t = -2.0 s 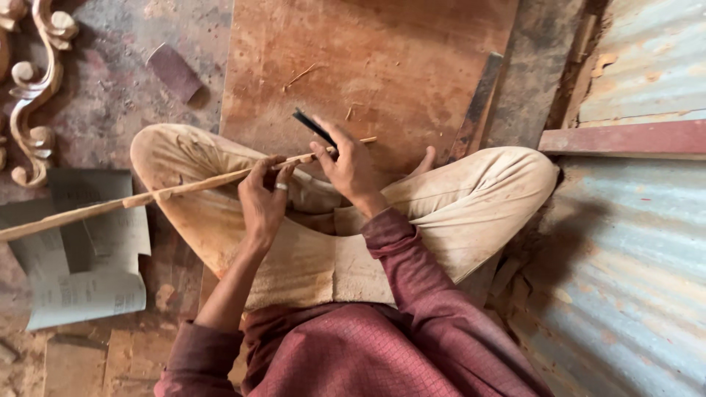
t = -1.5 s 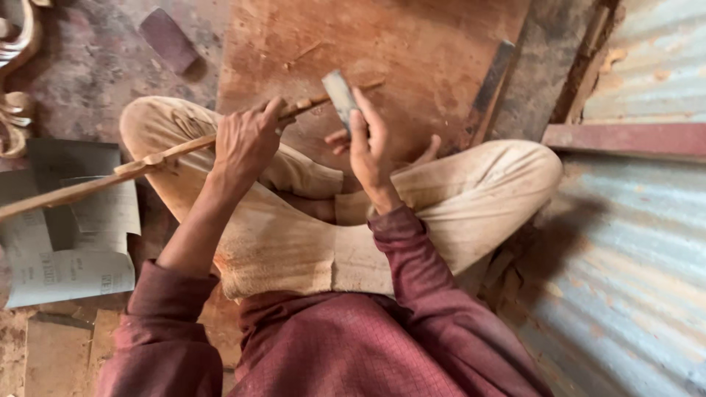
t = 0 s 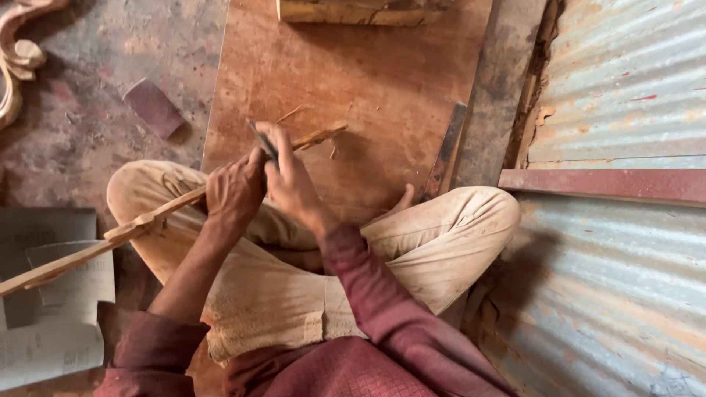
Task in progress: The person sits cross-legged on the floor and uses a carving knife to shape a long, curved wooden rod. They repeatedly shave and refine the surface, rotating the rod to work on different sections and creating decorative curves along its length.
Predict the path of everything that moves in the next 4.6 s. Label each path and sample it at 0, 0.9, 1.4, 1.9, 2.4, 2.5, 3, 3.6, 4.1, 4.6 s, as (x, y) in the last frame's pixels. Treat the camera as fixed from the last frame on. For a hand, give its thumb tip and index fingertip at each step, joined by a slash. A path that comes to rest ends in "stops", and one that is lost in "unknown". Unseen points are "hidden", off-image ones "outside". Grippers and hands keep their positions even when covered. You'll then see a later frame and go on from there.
long curved carved wooden rod: (130, 229) (136, 231) (139, 227) (139, 229) (143, 224) (147, 232) (147, 226) (144, 228) (142, 217) (141, 220)
folded dark grey sandpaper strip: (265, 143) (269, 163) (266, 150) (268, 162) (264, 143) (272, 170) (268, 148) (275, 167) (305, 153) (329, 161)
left hand: (264, 167)/(261, 162) (265, 159)/(259, 157) (266, 158)/(259, 159) (263, 156)/(256, 155) (268, 161)/(260, 158) (268, 160)/(260, 157) (270, 160)/(262, 158) (270, 156)/(260, 153) stops
right hand: (274, 173)/(268, 136) (277, 177)/(275, 136) (274, 174)/(274, 130) (276, 170)/(274, 129) (276, 174)/(259, 136) (276, 170)/(261, 134) (280, 171)/(269, 133) (282, 168)/(274, 131) (309, 174)/(303, 128) (330, 187)/(326, 145)

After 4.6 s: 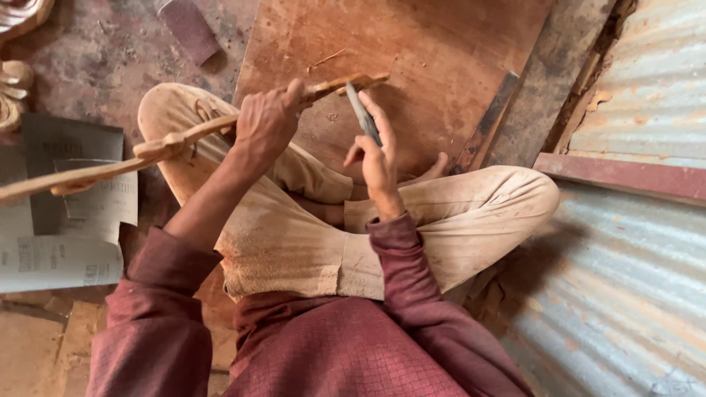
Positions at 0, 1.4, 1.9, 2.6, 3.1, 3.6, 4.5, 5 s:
long curved carved wooden rod: (161, 148) (164, 119) (162, 124) (160, 106) (166, 117) stops
folded dark grey sandpaper strip: (363, 114) (343, 101) (338, 97) (339, 81) (347, 99) (342, 89) (378, 133) (368, 118)
left hand: (300, 94)/(292, 95) (327, 112)/(323, 98) (329, 115)/(324, 98) (334, 108)/(330, 95) (338, 109)/(331, 97) (335, 110)/(328, 99) stops
right hand: (359, 142)/(362, 96) (337, 114)/(341, 79) (337, 124)/(340, 80) (338, 107)/(344, 72) (341, 113)/(347, 79) (352, 114)/(351, 78) (384, 124)/(377, 128) (368, 122)/(373, 99)

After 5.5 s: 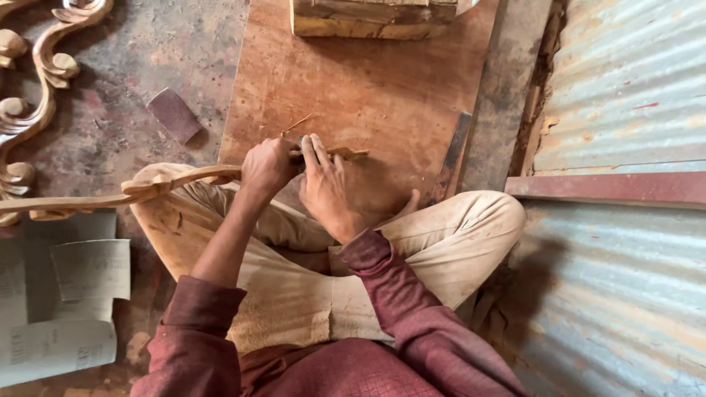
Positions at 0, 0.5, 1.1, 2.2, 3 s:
long curved carved wooden rod: (148, 187) (155, 193) (163, 192) (156, 184) (161, 179)
folded dark grey sandpaper strip: (313, 153) (311, 162) (319, 163) (310, 139) (327, 160)
right hand: (306, 175)/(306, 137) (314, 171)/(304, 134) (316, 158)/(301, 127) (319, 164)/(304, 131) (330, 178)/(311, 145)

